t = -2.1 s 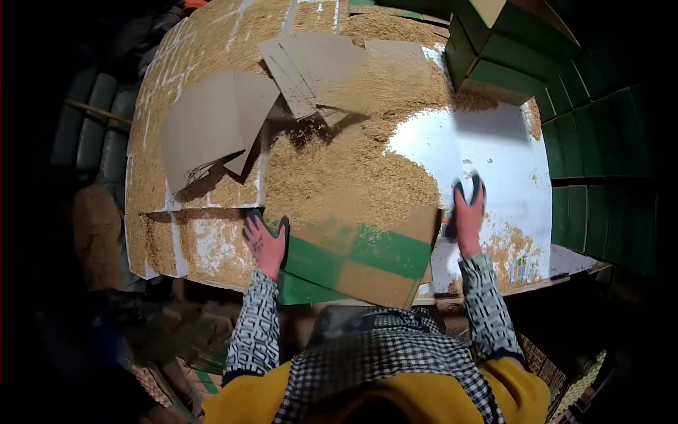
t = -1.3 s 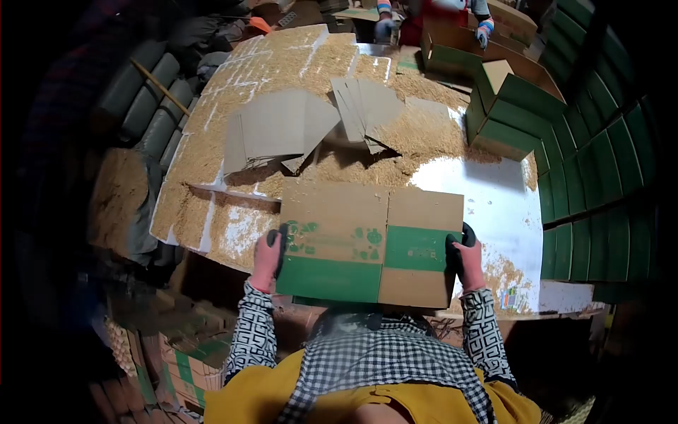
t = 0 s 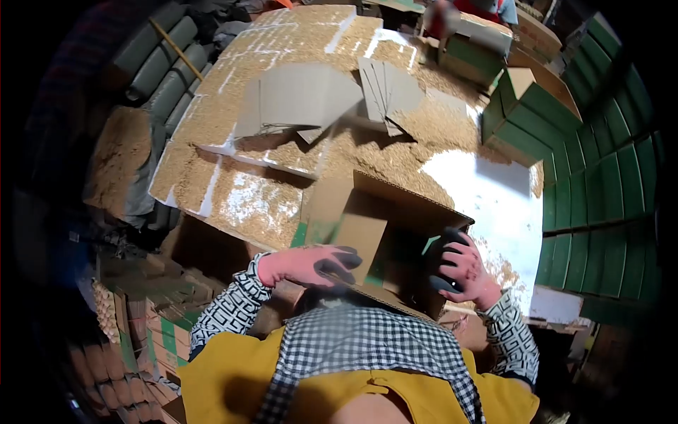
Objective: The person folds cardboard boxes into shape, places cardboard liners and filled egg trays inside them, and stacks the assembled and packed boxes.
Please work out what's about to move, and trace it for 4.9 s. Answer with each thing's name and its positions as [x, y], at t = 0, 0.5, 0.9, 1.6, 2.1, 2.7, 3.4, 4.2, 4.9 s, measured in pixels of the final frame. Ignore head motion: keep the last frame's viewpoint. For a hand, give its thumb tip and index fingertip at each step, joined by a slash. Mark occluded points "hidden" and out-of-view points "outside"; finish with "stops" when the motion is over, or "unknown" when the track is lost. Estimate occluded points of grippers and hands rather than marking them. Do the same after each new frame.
green and brown cardboard box: [397, 244] [394, 231] [376, 238] [399, 251] [392, 245] [360, 221] [374, 238] [374, 238] [381, 234]
white foam egg tray filled with husks: hidden hidden hidden [304, 156] [298, 167] [427, 238] [377, 240] [377, 240] hidden
grey cardboard liner sheet: [295, 98] [295, 98] [295, 98] [295, 98] [295, 98] [295, 98] [309, 97] [355, 176] [374, 240]
small colorful card: hidden hidden hidden hidden hidden hidden [454, 228] [410, 231] hidden
left hand: [332, 290]/[352, 281] [351, 270]/[364, 245] [308, 228]/[329, 221] [291, 164]/[273, 171] [255, 184]/[262, 172] [338, 215]/[330, 193] [334, 132]/[337, 134] [301, 232]/[300, 218] [322, 229]/[318, 202]
right hand: [439, 291]/[445, 276] [421, 215]/[451, 182] [434, 284]/[427, 262] [425, 232]/[446, 205] [422, 230]/[432, 206] [476, 264]/[490, 238] [438, 257]/[454, 239] [439, 248]/[440, 232] [430, 241]/[423, 224]

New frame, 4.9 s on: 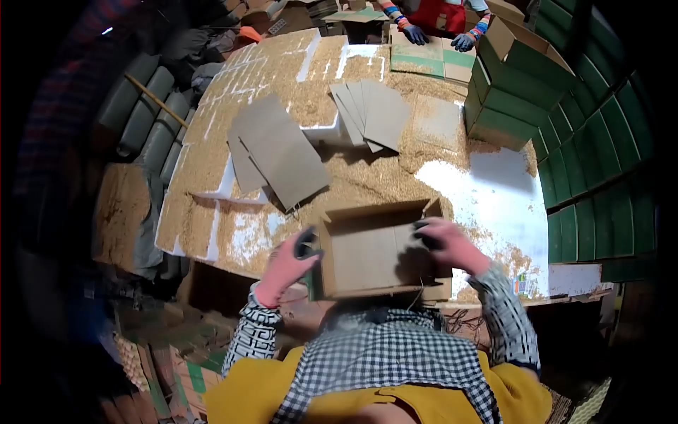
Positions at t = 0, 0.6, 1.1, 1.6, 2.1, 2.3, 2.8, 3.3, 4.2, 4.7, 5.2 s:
green and brown cardboard box: [381, 249] [421, 244] [520, 194] stops
green and brown cardboard box: [309, 249] [309, 249] [382, 254] [369, 252] [349, 246] [389, 260] [391, 258] [378, 264] [372, 233] [369, 235] [367, 260]
white foam egg tray filled with husks: hidden hidden [207, 169] [207, 169] [207, 169] [207, 169] [207, 169] [207, 169] [207, 169] [205, 199] [322, 183]
grey cardboard liner sheet: [373, 258] [424, 247] [527, 194] stops
left hand: [321, 257]/[313, 232] [394, 238]/[379, 217] [333, 231]/[310, 225] [301, 225]/[300, 222] [271, 212]/[279, 201] [346, 310]/[355, 288] [346, 326]/[356, 305] [340, 260]/[317, 238] [245, 198]/[256, 196] [214, 217]/[205, 210] [272, 231]/[273, 218]
right hand: [428, 248]/[418, 233] [460, 249]/[469, 229] [568, 210]/[570, 203] [435, 242]/[455, 238] [441, 236]/[453, 220] [432, 232]/[454, 201] [422, 286]/[434, 276] [416, 266]/[412, 230] [413, 220]/[429, 187] [410, 220]/[426, 189] [433, 198]/[418, 181]

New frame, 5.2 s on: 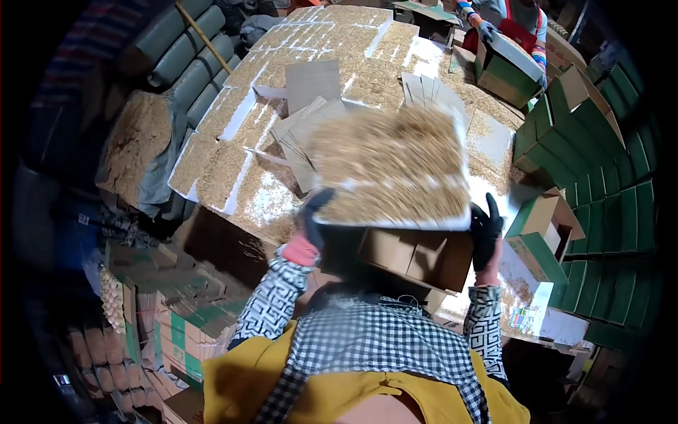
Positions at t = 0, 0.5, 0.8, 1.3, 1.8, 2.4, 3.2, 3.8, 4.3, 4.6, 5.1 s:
green and brown cardboard box: [413, 260] [392, 230] [419, 241] [419, 239] [419, 239] [419, 239] [415, 242] [594, 229] [562, 232] stops
green and brown cardboard box: [341, 249] [341, 249] [341, 249] [341, 249] [341, 249] [341, 249] [341, 249] [341, 249] [341, 249] [412, 234] [379, 223]
white foam egg tray filled with husks: [390, 170] [451, 253] [419, 242] [420, 245] [420, 245] hidden hidden hidden hidden hidden hidden
grey cardboard liner sheet: [318, 132] [318, 132] [333, 138] [296, 125] [303, 133] [417, 239] [419, 252] [594, 217] [563, 230] [572, 241] [572, 241]
left hand: [320, 204]/[322, 189] [378, 216]/[379, 199] [331, 158]/[308, 131] [271, 111]/[262, 102] [279, 171]/[272, 153] [387, 240]/[383, 224] [386, 235]/[370, 205] [532, 243]/[533, 225] [518, 243]/[519, 228] [374, 200]/[355, 185] [351, 165]/[350, 158]
right hand: [495, 221]/[482, 198] [496, 274]/[504, 259] [453, 255]/[472, 240] [526, 297]/[532, 298] [524, 314]/[534, 308] [436, 263]/[437, 237] [440, 255]/[454, 237] [606, 268]/[604, 256] [580, 254]/[581, 254] [530, 285]/[533, 277] [509, 241]/[506, 234]

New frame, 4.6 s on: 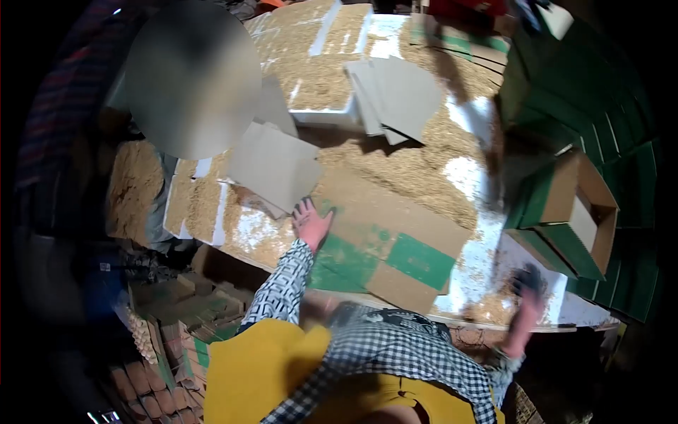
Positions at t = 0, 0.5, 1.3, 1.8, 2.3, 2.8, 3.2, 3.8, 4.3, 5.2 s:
green and brown cardboard box: [381, 244] [408, 220] [391, 233] [391, 240] [405, 244] [389, 241] [379, 245] [348, 297] [335, 252] [377, 248]
white foam egg tray filled with husks: [180, 201] [180, 201] [180, 201] [180, 201] [180, 201] [176, 204] [180, 215] [372, 221] [397, 261] [359, 251]
left hand: [341, 211]/[319, 198] [288, 191]/[290, 183] [332, 289]/[321, 263] [291, 313]/[296, 264] [320, 221]/[316, 205] [169, 228]/[176, 219] [176, 245]/[175, 239] [300, 243]/[312, 231] [311, 241]/[318, 229] [299, 235]/[307, 224]
right hand: [530, 285]/[536, 273] [495, 240]/[494, 228] [424, 289]/[424, 254] [450, 259]/[442, 235] [445, 216]/[457, 201] [413, 227]/[437, 198] [406, 227]/[437, 198] [427, 247]/[444, 217] [436, 279]/[457, 252] [397, 256]/[418, 237]

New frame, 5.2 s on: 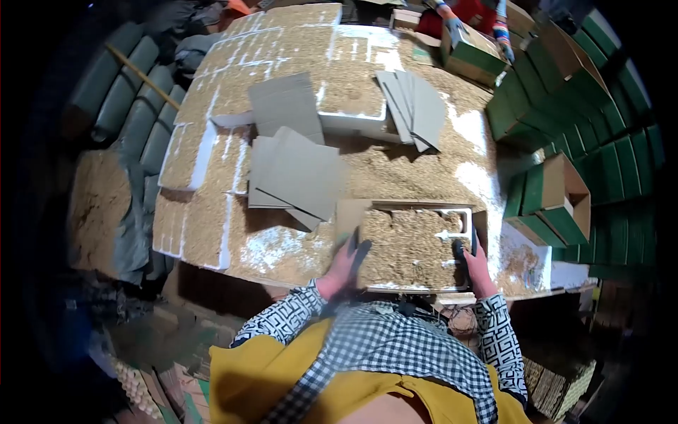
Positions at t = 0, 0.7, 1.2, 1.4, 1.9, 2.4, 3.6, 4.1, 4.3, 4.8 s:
green and brown cardboard box: [418, 249] [418, 249] [418, 249] [418, 249] [418, 249] [418, 249] [418, 249] [418, 249] [424, 246] [489, 225]
white foam egg tray filled with husks: [415, 249] [436, 250] [436, 250] [436, 250] [436, 250] [436, 250] [436, 250] hidden hidden hidden
grey cardboard liner sheet: [299, 173] [304, 172] [294, 118] [323, 120] [370, 201] [377, 206] [437, 234] [431, 256] [417, 253] [486, 247]
small colorful card: hidden hidden hidden [537, 277] [547, 255] [535, 277] [514, 253] hidden hidden hidden
left hand: [360, 242]/[360, 230] [281, 182]/[251, 164] [267, 169]/[249, 159] [315, 179]/[285, 174] [338, 275]/[360, 250] [353, 265]/[351, 250] [402, 270]/[381, 240] [422, 260]/[412, 245] [373, 252]/[357, 225] [441, 225]/[437, 215]
right hand: [460, 246]/[468, 228] [534, 272]/[541, 271] [538, 280]/[539, 281] [545, 281]/[547, 281] [548, 256]/[550, 257] [528, 286]/[535, 283] [507, 258]/[510, 245] [445, 268]/[437, 251] [461, 261]/[462, 244] [535, 246]/[537, 224]

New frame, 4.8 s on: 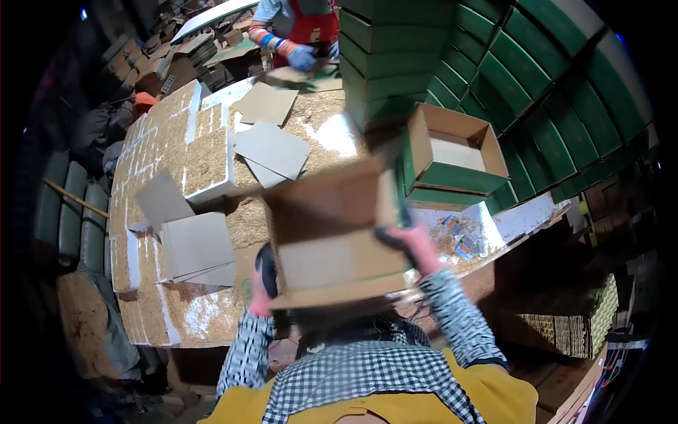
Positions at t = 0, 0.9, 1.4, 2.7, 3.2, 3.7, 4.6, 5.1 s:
green and brown cardboard box: [334, 233] [449, 136] stops
green and brown cardboard box: [246, 270] [246, 270] [278, 274] [298, 281] [297, 282] [288, 283] [279, 314] [251, 309]
white foam egg tray filled with husks: [156, 313] [156, 313] [156, 313] [156, 313] [156, 313] [155, 314] [254, 250] [299, 288]
grey cardboard liner sheet: [328, 260] [458, 134] hidden hidden hidden hidden hidden hidden
left hand: [279, 256]/[282, 246] [329, 246]/[310, 235] [214, 277]/[215, 272] [248, 311]/[235, 291] [158, 332]/[150, 346] [152, 315]/[142, 315] [210, 296]/[210, 282] [234, 290]/[229, 277]
right hand: [388, 233]/[394, 203] [527, 172]/[526, 159] [369, 238]/[366, 233] [351, 239]/[342, 234] [335, 239]/[334, 211] [321, 239]/[319, 208] [313, 230]/[311, 214] [320, 287]/[329, 251]

